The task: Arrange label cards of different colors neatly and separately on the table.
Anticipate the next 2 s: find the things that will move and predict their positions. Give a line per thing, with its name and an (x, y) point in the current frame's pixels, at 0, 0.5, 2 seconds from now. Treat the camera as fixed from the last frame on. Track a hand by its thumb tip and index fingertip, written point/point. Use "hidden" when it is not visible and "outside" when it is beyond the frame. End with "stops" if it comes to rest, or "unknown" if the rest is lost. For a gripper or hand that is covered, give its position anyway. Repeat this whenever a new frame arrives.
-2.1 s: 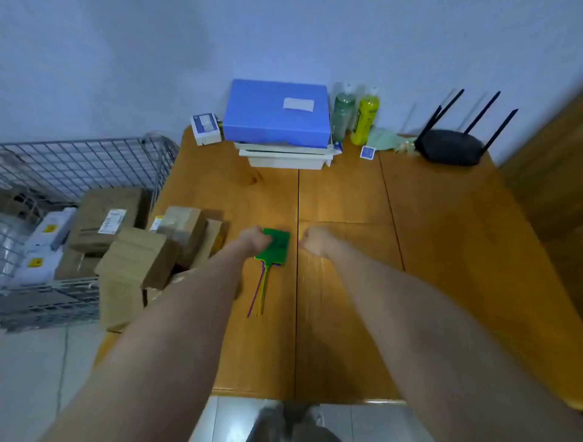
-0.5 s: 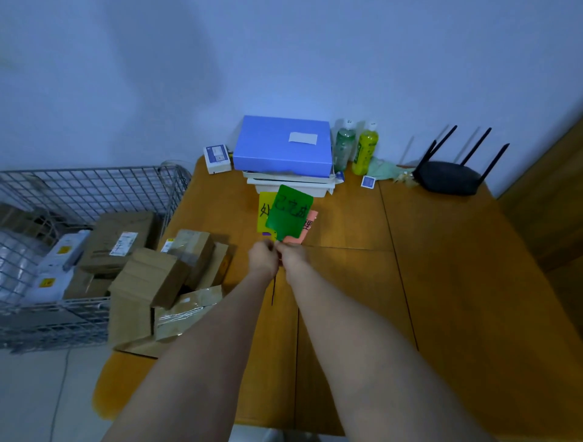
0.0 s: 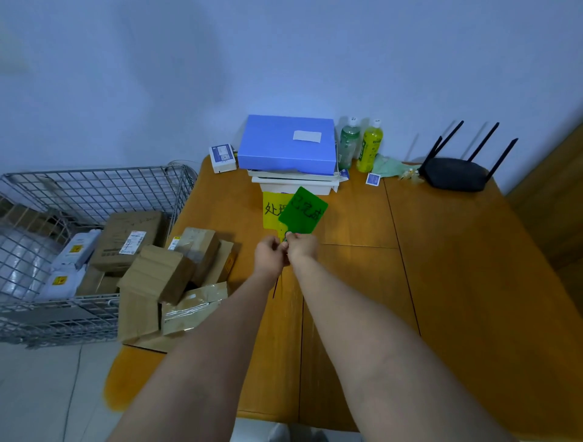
green label card: (300, 211) (308, 212) (274, 273)
yellow label card: (275, 211) (272, 217) (256, 215)
purple label card: (278, 234) (286, 237) (277, 219)
pink label card: (298, 235) (286, 247) hidden
left hand: (282, 245)/(281, 251) (275, 250)/(275, 250) (259, 245)/(259, 248)

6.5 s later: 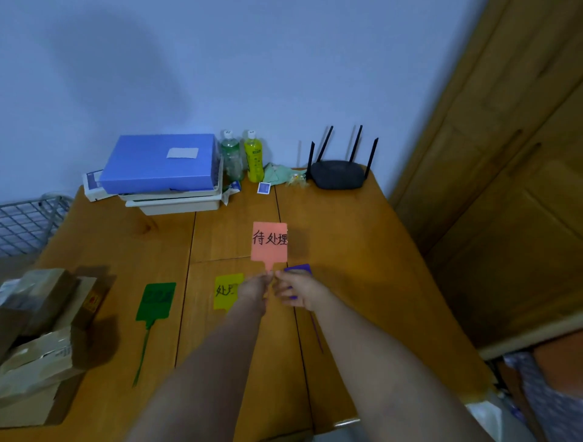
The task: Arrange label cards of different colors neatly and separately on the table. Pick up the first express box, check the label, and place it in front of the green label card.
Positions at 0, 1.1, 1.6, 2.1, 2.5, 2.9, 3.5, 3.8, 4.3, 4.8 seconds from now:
pink label card: (270, 242) (377, 271) (373, 269) stops
small cardboard box with white label: (9, 330) (9, 330) (9, 330) (9, 330) (9, 330) (10, 324) (84, 251) (145, 225) (152, 191) (123, 189)
right hand: (275, 272)/(276, 277) (405, 280)/(400, 281) unknown

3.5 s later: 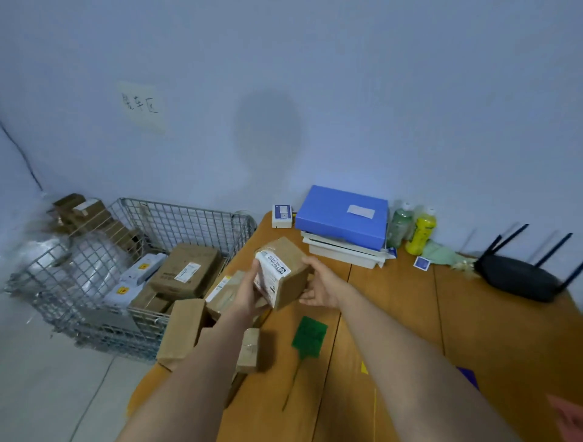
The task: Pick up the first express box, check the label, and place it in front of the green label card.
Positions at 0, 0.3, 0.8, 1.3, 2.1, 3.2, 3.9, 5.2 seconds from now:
small cardboard box with white label: (281, 272) (334, 268) (364, 246) (348, 240) (400, 158) (377, 231) (306, 351) (301, 353)
taped cardboard box with white label and yellow sticker: (242, 349) (242, 349) (242, 349) (242, 349) (242, 349) (242, 349) (242, 349) (228, 349)
left hand: (259, 259)/(272, 272) (314, 256)/(317, 268) (345, 243)/(347, 242) (353, 217)/(344, 215) (362, 148)/(363, 119) (353, 218)/(352, 226) (299, 357)/(289, 347) (226, 341)/(213, 334)
right hand: (299, 258)/(293, 269) (363, 257)/(339, 273) (401, 236)/(361, 259) (383, 246)/(364, 238) (433, 156)/(416, 150) (400, 222)/(396, 221) (319, 358)/(316, 359) (249, 327)/(252, 330)

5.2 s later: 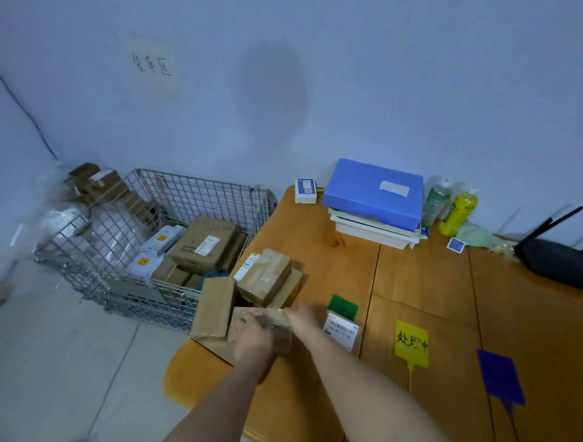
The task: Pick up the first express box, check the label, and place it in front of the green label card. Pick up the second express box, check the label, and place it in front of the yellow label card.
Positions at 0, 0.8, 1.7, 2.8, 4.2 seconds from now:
taped cardboard box with white label and yellow sticker: (261, 329) (271, 314) (341, 290) (416, 220) (460, 292)
left hand: (262, 323)/(247, 315) (255, 308)/(249, 317) (316, 275)/(324, 272) (373, 204)/(374, 199) (429, 284)/(410, 267)
right hand: (285, 310)/(287, 312) (273, 306)/(289, 303) (351, 272)/(351, 259) (399, 224)/(389, 213) (452, 278)/(453, 282)

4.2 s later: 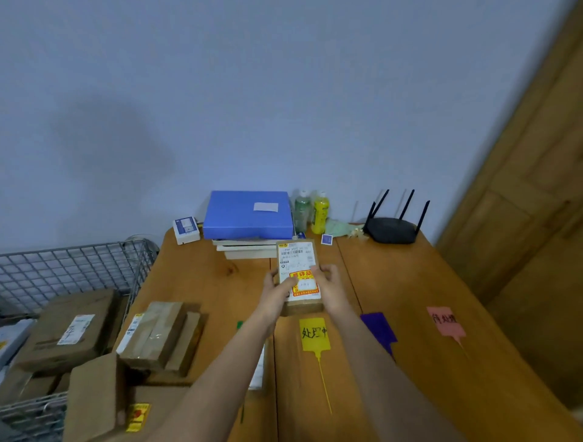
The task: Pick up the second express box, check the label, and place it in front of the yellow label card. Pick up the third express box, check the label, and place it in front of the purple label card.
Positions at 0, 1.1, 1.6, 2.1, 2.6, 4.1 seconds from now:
taped cardboard box with white label and yellow sticker: (299, 276) (321, 376) stops
long cardboard box with red-outlined label: (95, 397) (95, 397) (95, 397) (93, 393) (58, 375) (305, 192)
left hand: (297, 278)/(283, 270) (323, 388)/(311, 380) (207, 319)/(212, 324) (115, 413)/(84, 411) (23, 410)/(60, 392) (291, 191)/(277, 164)
right hand: (311, 268)/(315, 270) (337, 364)/(342, 367) (229, 304)/(226, 310) (111, 413)/(113, 397) (134, 357)/(132, 372) (326, 178)/(312, 178)

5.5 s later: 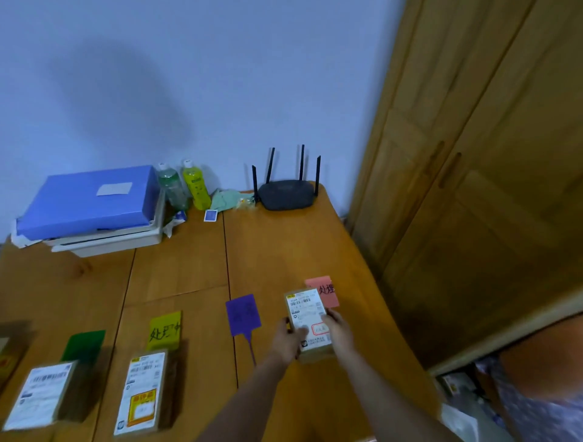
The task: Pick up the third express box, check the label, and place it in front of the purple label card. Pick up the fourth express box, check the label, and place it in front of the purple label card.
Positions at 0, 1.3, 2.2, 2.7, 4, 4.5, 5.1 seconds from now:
long cardboard box with red-outlined label: (308, 323) (42, 431) outside outside outside stops
left hand: (306, 330)/(297, 322) (66, 424)/(63, 417) outside outside outside outside outside
right hand: (322, 322)/(319, 317) (96, 403)/(93, 397) outside outside outside outside outside

